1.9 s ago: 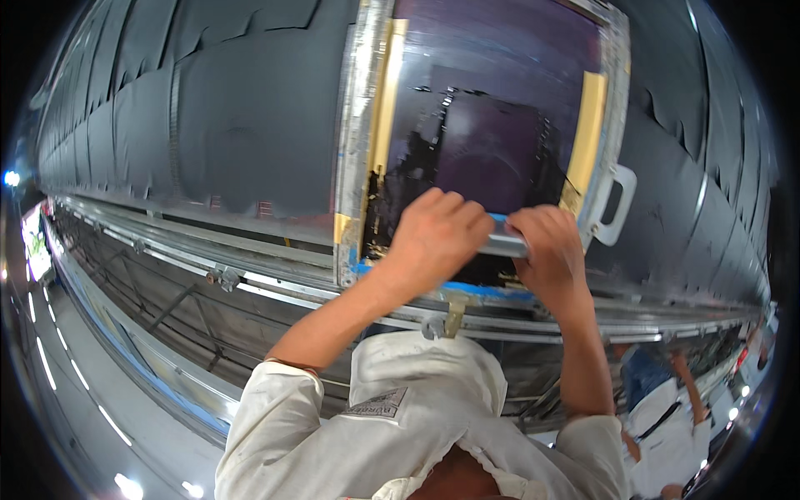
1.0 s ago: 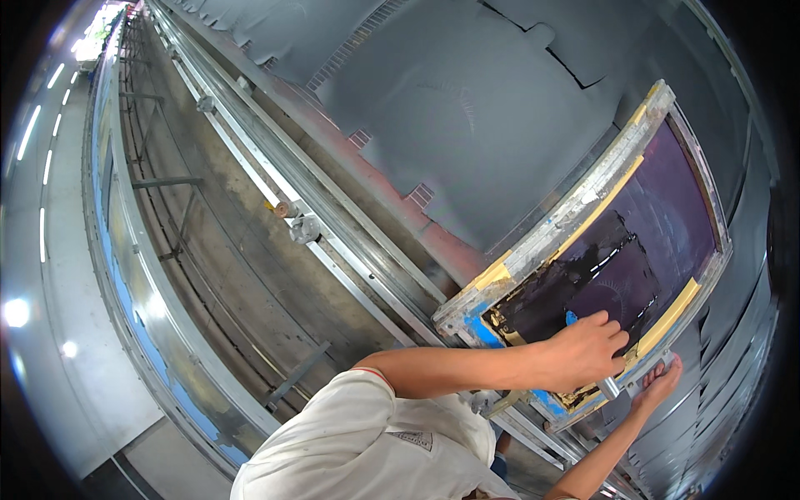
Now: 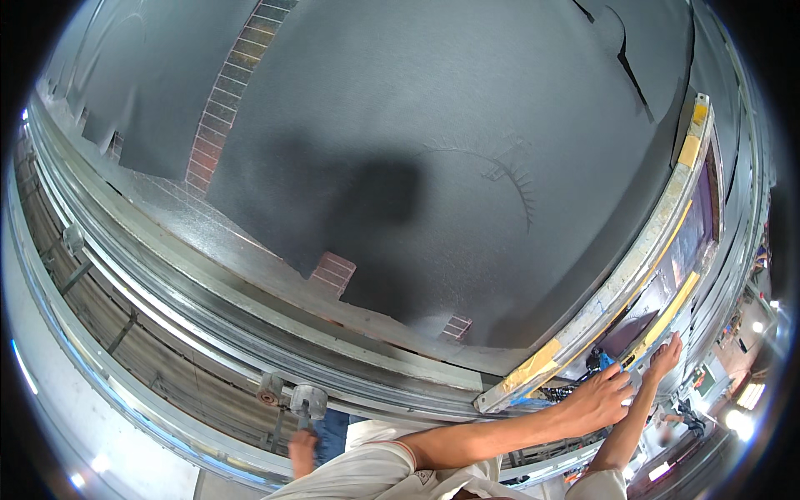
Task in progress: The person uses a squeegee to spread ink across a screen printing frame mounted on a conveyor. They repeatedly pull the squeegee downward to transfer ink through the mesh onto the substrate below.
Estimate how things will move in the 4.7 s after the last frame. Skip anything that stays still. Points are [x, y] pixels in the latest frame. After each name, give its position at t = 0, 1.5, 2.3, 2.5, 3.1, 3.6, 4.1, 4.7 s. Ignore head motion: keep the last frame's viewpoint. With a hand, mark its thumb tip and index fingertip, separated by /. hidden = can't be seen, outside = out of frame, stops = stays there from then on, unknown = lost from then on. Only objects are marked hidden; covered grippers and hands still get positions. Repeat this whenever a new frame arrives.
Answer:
metal-handled squeegee with blue blade: [612, 377] [584, 378] [634, 309] [578, 374] [660, 265] [679, 302] [679, 237] [668, 275]
aluminium screen printing frame with purple mesh: [659, 285] [624, 238] [623, 226] stops
left hand: [609, 415]/[607, 411] [553, 385]/[589, 381] [617, 305]/[644, 300] [552, 374]/[587, 368] [646, 253]/[670, 255] [647, 284]/[664, 271] [664, 237]/[674, 223] [652, 276]/[665, 266]
right hand: [678, 333]/[671, 336] [675, 291]/[668, 281] [647, 339]/[655, 324] [625, 374]/[634, 362] [634, 384]/[641, 378] [690, 350]/[700, 298] [675, 265]/[683, 249] [661, 299]/[672, 284]

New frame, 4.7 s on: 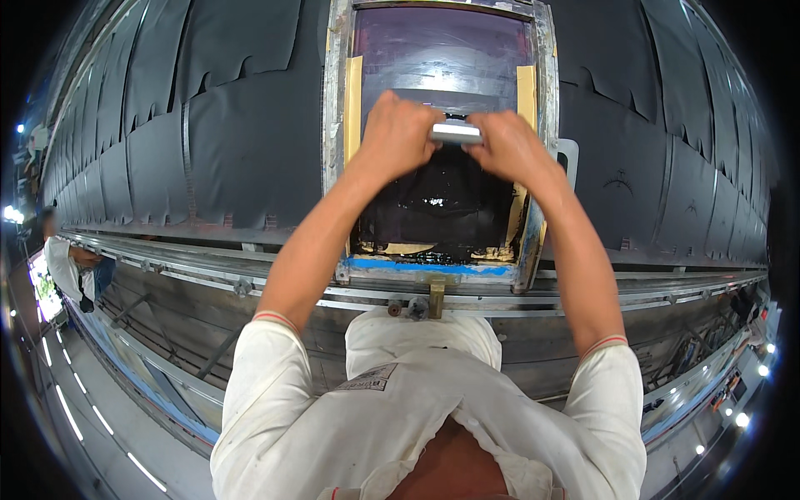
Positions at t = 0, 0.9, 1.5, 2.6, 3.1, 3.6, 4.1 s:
metal-handled squeegee with blue blade: [452, 132] [451, 201] [422, 193] [255, 154] [255, 113] [257, 156] [258, 110]
aluminium screen printing frame with purple mesh: [440, 130] [440, 130] [435, 107] [275, 131] [254, 133] stops
left hand: [435, 142]/[434, 131] [432, 205]/[442, 185] [401, 203]/[404, 193] [243, 158]/[241, 152] [248, 122]/[243, 116] [246, 164]/[242, 157] [249, 124]/[242, 116]
right hand: [469, 146]/[474, 132] [473, 196]/[480, 163] [565, 108]/[566, 116] [369, 109]/[388, 109] [271, 120]/[272, 106] [276, 160]/[277, 150] [273, 120]/[278, 107]

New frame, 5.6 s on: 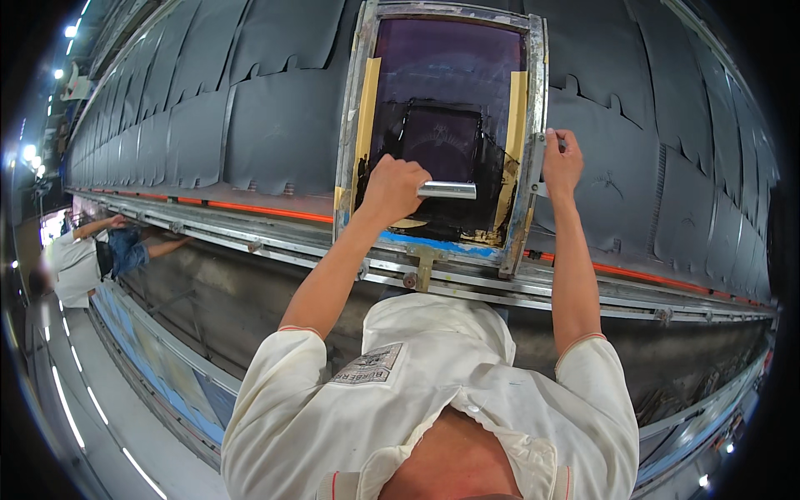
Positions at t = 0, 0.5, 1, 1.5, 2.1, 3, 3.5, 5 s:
metal-handled squeegee with blue blade: [436, 190] [444, 110] [441, 193] [454, 113] [442, 163] [386, 184] [373, 174] [401, 96]
aluminium screen printing frame with purple mesh: [444, 134] [442, 129] [442, 129] [442, 129] [442, 129] [403, 115] [400, 114] [388, 117]
left hand: [425, 192]/[424, 184] [431, 117]/[431, 109] [420, 192]/[426, 186] [439, 119]/[437, 113] [427, 169]/[427, 163] [369, 187]/[379, 176] [366, 183]/[368, 170] [386, 103]/[385, 97]
right hand: [548, 130]/[548, 136] [460, 117]/[467, 107] [462, 199]/[462, 189] [471, 122]/[472, 117] [546, 135]/[560, 128] [511, 117]/[513, 118] [493, 114]/[498, 120] [418, 109]/[420, 102]

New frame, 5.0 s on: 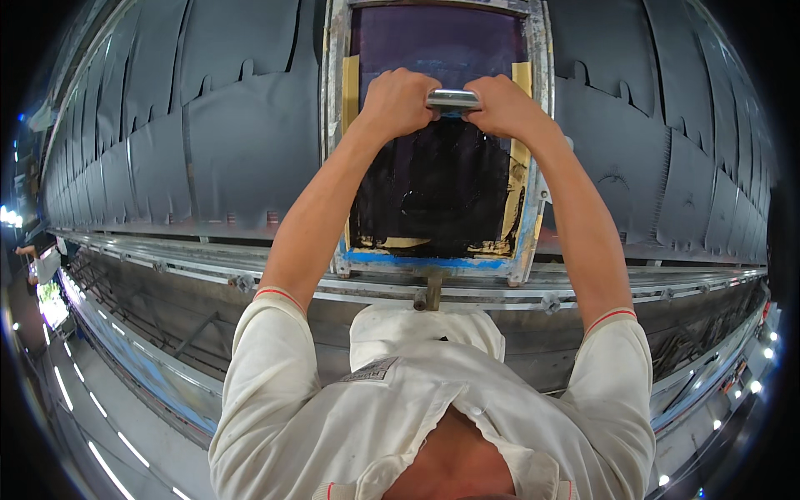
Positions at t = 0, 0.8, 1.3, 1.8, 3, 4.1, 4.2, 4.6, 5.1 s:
metal-handled squeegee with blue blade: [449, 101] [447, 109] [332, 216] [304, 196] [307, 129] [301, 172] [301, 136] [296, 207] [271, 208]
aluminium screen printing frame with purple mesh: [436, 127] [437, 128] [348, 125] [324, 127] [316, 128] [316, 128] [325, 126] [327, 127] [284, 127]
left hand: [432, 111]/[430, 104] [430, 120]/[437, 106] [314, 221]/[323, 206] [293, 200]/[293, 190] [290, 140]/[291, 130] [286, 178]/[289, 168] [283, 145]/[287, 135] [279, 217]/[288, 204] [258, 215]/[263, 202]
right hand: [470, 118]/[469, 108] [555, 129]/[560, 133] [470, 108]/[470, 115] [421, 103]/[427, 107] [323, 140]/[325, 130] [383, 116]/[408, 104] [419, 108]/[437, 110] [422, 100]/[432, 105] [379, 101]/[387, 103]

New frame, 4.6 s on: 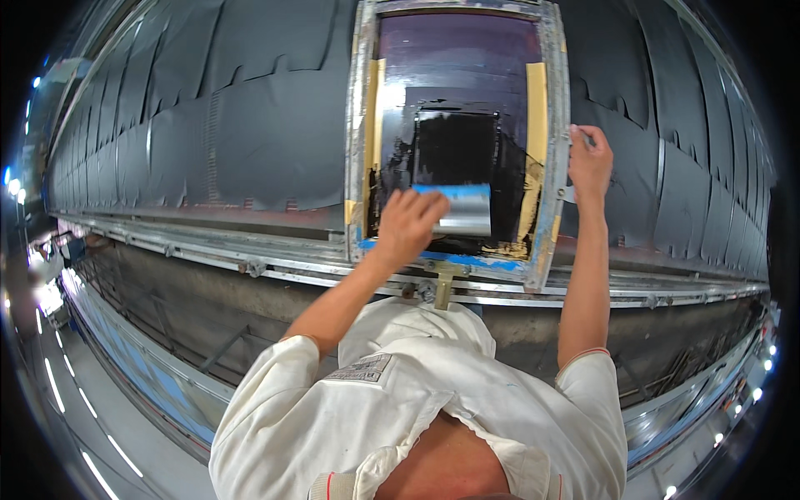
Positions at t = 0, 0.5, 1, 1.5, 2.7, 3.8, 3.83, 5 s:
metal-handled squeegee with blue blade: [450, 210] [418, 207] [425, 165] [444, 98] [447, 134] [382, 202] [361, 197] [267, 131]
aluminium screen printing frame with purple mesh: [459, 134] [435, 123] [429, 127] [436, 123] [436, 123] [394, 117] [375, 116] [275, 118]
left hand: [421, 219]/[445, 205] [397, 214]/[413, 199] [415, 177]/[414, 159] [427, 109]/[428, 91] [427, 145]/[428, 130] [361, 218]/[374, 195] [341, 214]/[352, 191] [257, 140]/[255, 128]
right hand: [571, 129]/[573, 134] [552, 123]/[552, 125] [546, 130]/[549, 130] [462, 111]/[466, 103] [466, 146]/[461, 136] [523, 97]/[523, 104] [502, 96]/[501, 103] [318, 84]/[342, 69]

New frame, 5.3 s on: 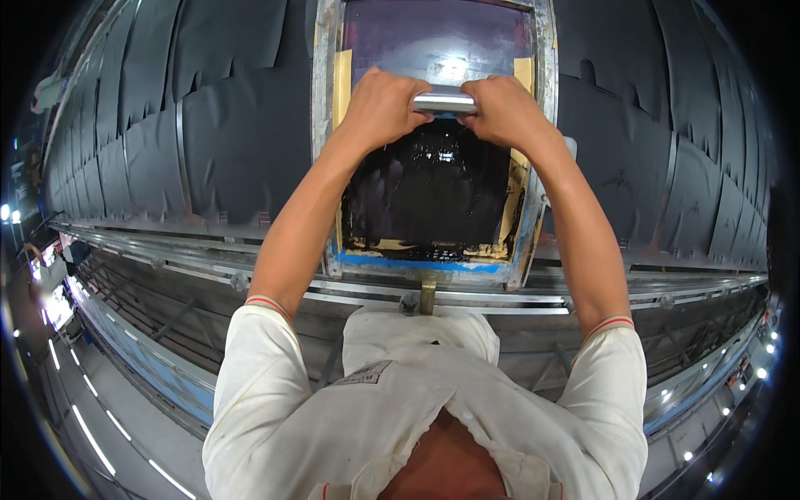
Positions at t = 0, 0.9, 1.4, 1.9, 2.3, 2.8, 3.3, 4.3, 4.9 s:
metal-handled squeegee with blue blade: [440, 105] [446, 93] [440, 204] [437, 102] [418, 233] [342, 204] [353, 154] [366, 149] [369, 127]
aluminium screen printing frame with purple mesh: [434, 125] [434, 125] [434, 125] [430, 121] [430, 124] [357, 125] [357, 133] stops
left hand: [428, 119]/[425, 100] [432, 108]/[430, 92] [420, 207]/[423, 195] [415, 115]/[424, 104] [395, 240]/[415, 225] [329, 206]/[333, 198] [341, 163]/[339, 156] [348, 154]/[349, 151] [354, 139]/[351, 131]
right hand: [465, 119]/[470, 105] [470, 109]/[474, 98] [455, 216]/[457, 190] [561, 126]/[560, 131] [574, 116]/[569, 121] [477, 113]/[480, 116] [466, 122]/[476, 116] [388, 157]/[390, 150] [388, 141]/[391, 131]

